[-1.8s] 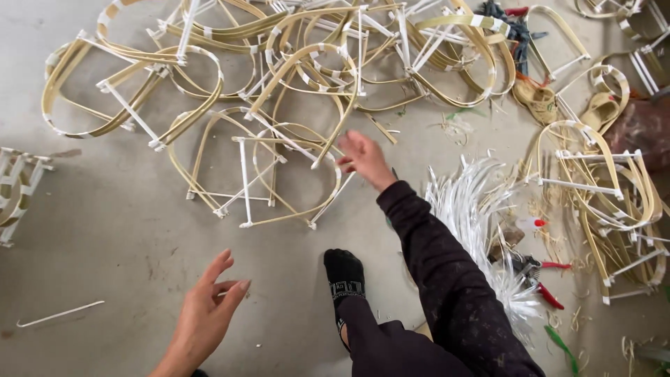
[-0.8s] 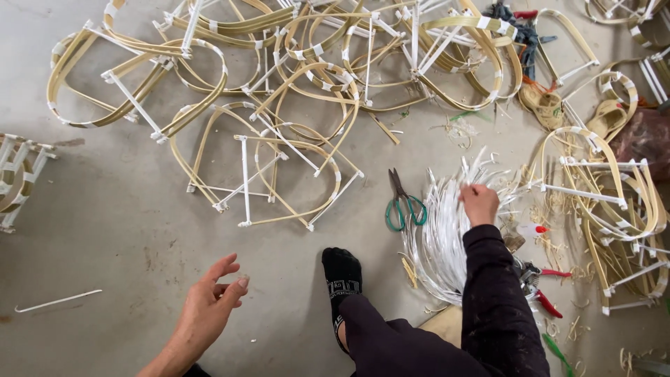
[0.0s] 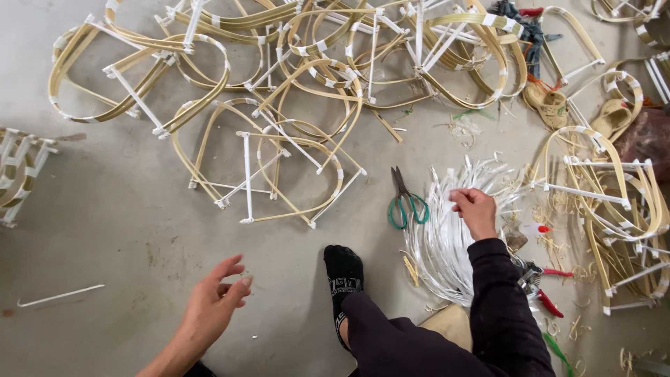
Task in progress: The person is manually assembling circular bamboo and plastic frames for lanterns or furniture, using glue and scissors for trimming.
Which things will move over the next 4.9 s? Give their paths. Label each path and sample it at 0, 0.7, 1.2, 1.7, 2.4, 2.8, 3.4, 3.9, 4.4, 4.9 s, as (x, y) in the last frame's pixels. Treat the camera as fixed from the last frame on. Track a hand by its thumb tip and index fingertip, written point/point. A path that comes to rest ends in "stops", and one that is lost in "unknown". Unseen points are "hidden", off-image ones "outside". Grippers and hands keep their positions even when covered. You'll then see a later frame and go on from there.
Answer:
white plastic tie strip: (456, 215) (234, 344) (205, 252) (218, 312) (168, 322) (162, 344) (283, 279) (213, 291) (173, 289) (123, 292)
white plastic tie strip: hidden (248, 369) (201, 261) (231, 315) (156, 335) (224, 327) (294, 320) (227, 299) (183, 308) (165, 314)
U-shaped bamboo frame with white crossbar: (293, 178) (293, 178) (293, 178) (293, 178) (293, 178) (293, 178) (302, 185) (220, 211) (201, 304) (209, 288)
U-shaped bamboo frame with white crossbar: (225, 152) (225, 152) (225, 152) (225, 152) (225, 152) (225, 152) (225, 152) (225, 152) (225, 152) (238, 164)
left hand: (247, 279)/(241, 256) (243, 257)/(258, 241) (174, 299)/(198, 301) (206, 317)/(210, 322) (184, 300)/(187, 300) (241, 309)/(232, 267) (236, 312)/(231, 317) (206, 298)/(214, 300) (178, 302)/(188, 302) (192, 313)/(173, 299)
right hand: (453, 193)/(452, 194) (287, 296)/(280, 301) (297, 131)/(288, 138) (276, 229)/(295, 214) (236, 285)/(241, 287) (224, 299)/(229, 299) (305, 246)/(305, 227) (255, 271)/(251, 263) (275, 288)/(260, 294) (214, 194)/(219, 176)

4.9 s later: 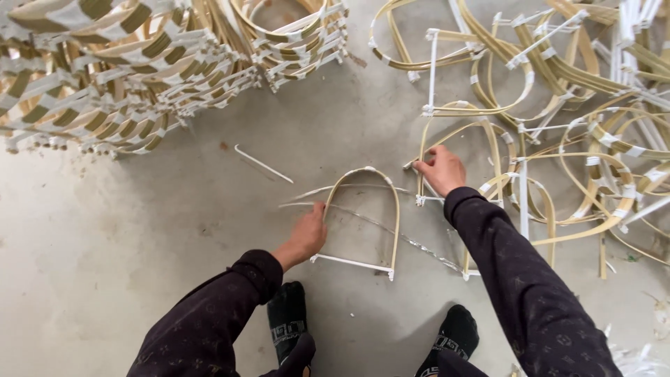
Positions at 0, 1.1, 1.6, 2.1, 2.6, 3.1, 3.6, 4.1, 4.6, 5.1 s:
U-shaped bamboo frame with white crossbar: (461, 157) (357, 215) (361, 216) hidden hidden hidden hidden hidden hidden hidden
U-shaped bamboo frame with white crossbar: (469, 170) (465, 160) (358, 212) (361, 214) (354, 217) (353, 223) hidden hidden hidden hidden
U-shaped bamboo frame with white crossbar: (511, 225) (511, 225) (511, 225) (508, 225) (434, 165) (369, 232) (365, 235) (365, 220) (362, 222) hidden
U-shaped bamboo frame with white crossbar: (576, 197) (576, 197) (576, 197) (576, 197) (576, 197) (576, 197) (576, 197) (550, 171) (417, 183) (369, 223)
left hand: (325, 227)/(322, 206) (317, 207)/(317, 177) (312, 182)/(320, 188) (326, 197)/(331, 170) (334, 168)/(339, 160) (315, 212)/(300, 193) (324, 195)/(324, 189) (329, 218)/(319, 181) (324, 212)/(317, 188) (333, 206)/(327, 186)
right hand: (416, 162)/(428, 153) (438, 174)/(444, 176) (366, 261)/(372, 262) (465, 226)/(471, 221) (478, 208)/(473, 198) (422, 255)/(418, 242) (413, 254)/(412, 245) (505, 210)/(512, 184) (460, 220)/(458, 210) (478, 197)/(482, 172)

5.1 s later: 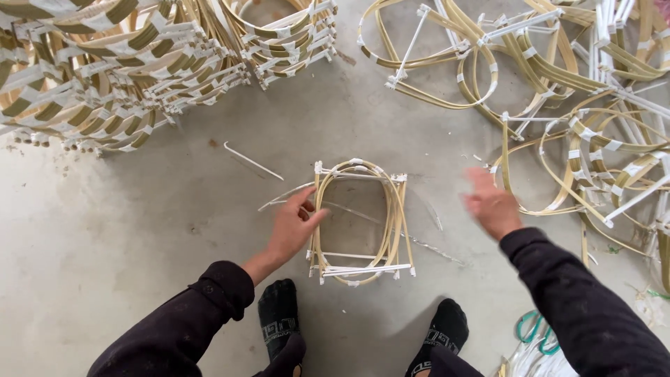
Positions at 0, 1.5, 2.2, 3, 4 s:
U-shaped bamboo frame with white crossbar: hidden (531, 107) (371, 231) (367, 232) hidden
U-shaped bamboo frame with white crossbar: (539, 168) (350, 97) (317, 85) (370, 228) (353, 221)
left hand: (324, 209)/(318, 189) (351, 147)/(326, 85) (297, 180)/(308, 147) (325, 210)/(332, 210) (322, 216)/(299, 190)
right hand: (464, 197)/(467, 172) (525, 200)/(523, 188) (412, 249)/(407, 257) (426, 253)/(428, 235) (534, 213)/(535, 198)

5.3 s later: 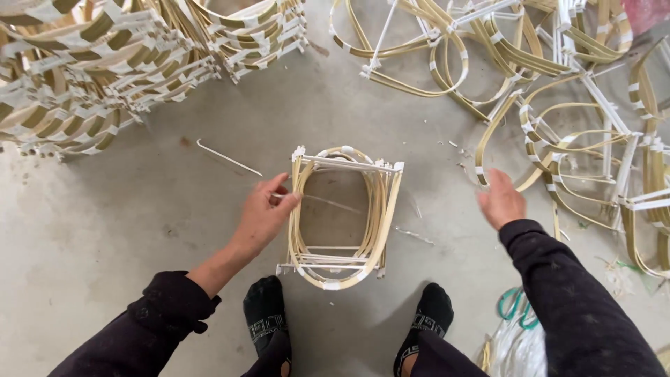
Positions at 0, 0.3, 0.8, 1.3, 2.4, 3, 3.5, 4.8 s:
U-shaped bamboo frame with white crossbar: (539, 131) (534, 138) (391, 186) (336, 212) (336, 212) hidden hidden hidden
U-shaped bamboo frame with white crossbar: (574, 147) (574, 147) (563, 129) (554, 114) (463, 129) (345, 201) (348, 196) (338, 178)
left hand: (297, 194)/(288, 174) (295, 205)/(291, 177) (287, 179)/(295, 175) (293, 204)/(291, 184) (275, 173)/(277, 163) (280, 165)/(287, 157) (288, 170)/(312, 175) (263, 172)/(278, 182)
right hand: (480, 192)/(489, 170) (502, 192)/(502, 187) (482, 123)/(471, 117) (499, 142)/(536, 114) (456, 222)/(456, 211) (425, 208)/(419, 193) (417, 172)/(382, 176) (400, 234)/(395, 237)

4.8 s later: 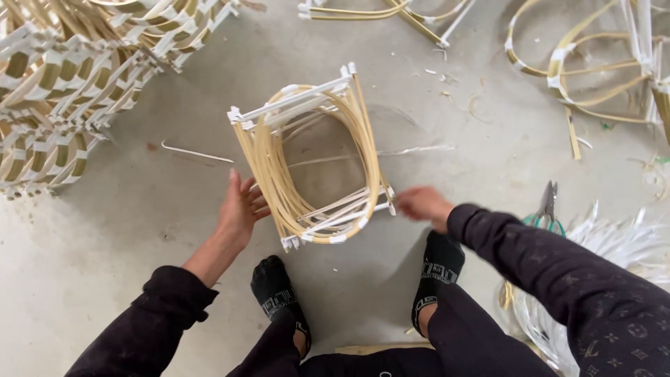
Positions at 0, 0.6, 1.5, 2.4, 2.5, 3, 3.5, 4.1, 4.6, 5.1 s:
white plastic tie strip: (340, 158) (340, 158) (323, 165) (314, 198) (312, 194) (307, 193) (293, 182) (314, 178) (320, 176) (321, 185)
U-shaped bamboo frame with white crossbar: (309, 162) (315, 148) (309, 180) stops
left hand: (232, 173)/(259, 175) (251, 179)/(272, 186) (278, 196)/(276, 180) (254, 231)/(262, 215) (256, 225)/(269, 217) (248, 222)/(259, 207) (238, 212)/(249, 208) (274, 201)/(281, 189) (283, 200)/(289, 189) (285, 200)/(291, 187)
right hand: (400, 199)/(396, 203) (369, 220)/(359, 216) (319, 196)/(314, 196) (331, 173)/(333, 167) (330, 169)/(332, 165) (342, 182)/(350, 176) (315, 168)/(297, 164) (290, 197)/(278, 181) (294, 191)/(297, 182) (299, 207)/(309, 210)

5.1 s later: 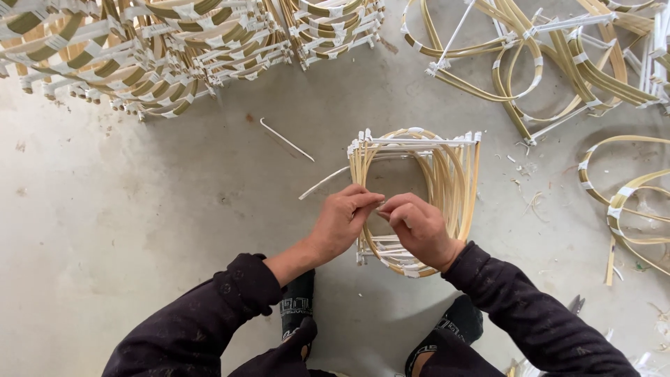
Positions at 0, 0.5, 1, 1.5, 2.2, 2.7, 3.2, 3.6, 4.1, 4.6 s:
white plastic tie strip: (327, 179) (327, 179) (327, 179) (393, 199) (438, 199) (436, 172) (468, 192) (464, 202) (458, 213) (446, 209)
left hand: (373, 204)/(382, 196) (358, 202)/(370, 193) (285, 169)/(275, 151) (377, 212)/(381, 201) (379, 186)/(379, 186) (376, 193)/(373, 196) (465, 220)/(472, 197) (468, 211)/(474, 206) (466, 208)/(470, 207) (456, 221)/(471, 213)
right hand: (386, 215)/(398, 220) (402, 194)/(404, 191) (469, 167)/(468, 161) (441, 180)/(450, 171) (497, 219)/(491, 212) (470, 178)/(466, 175) (478, 208)/(479, 201) (478, 211)/(481, 204) (476, 208)/(464, 192) (451, 211)/(446, 213)

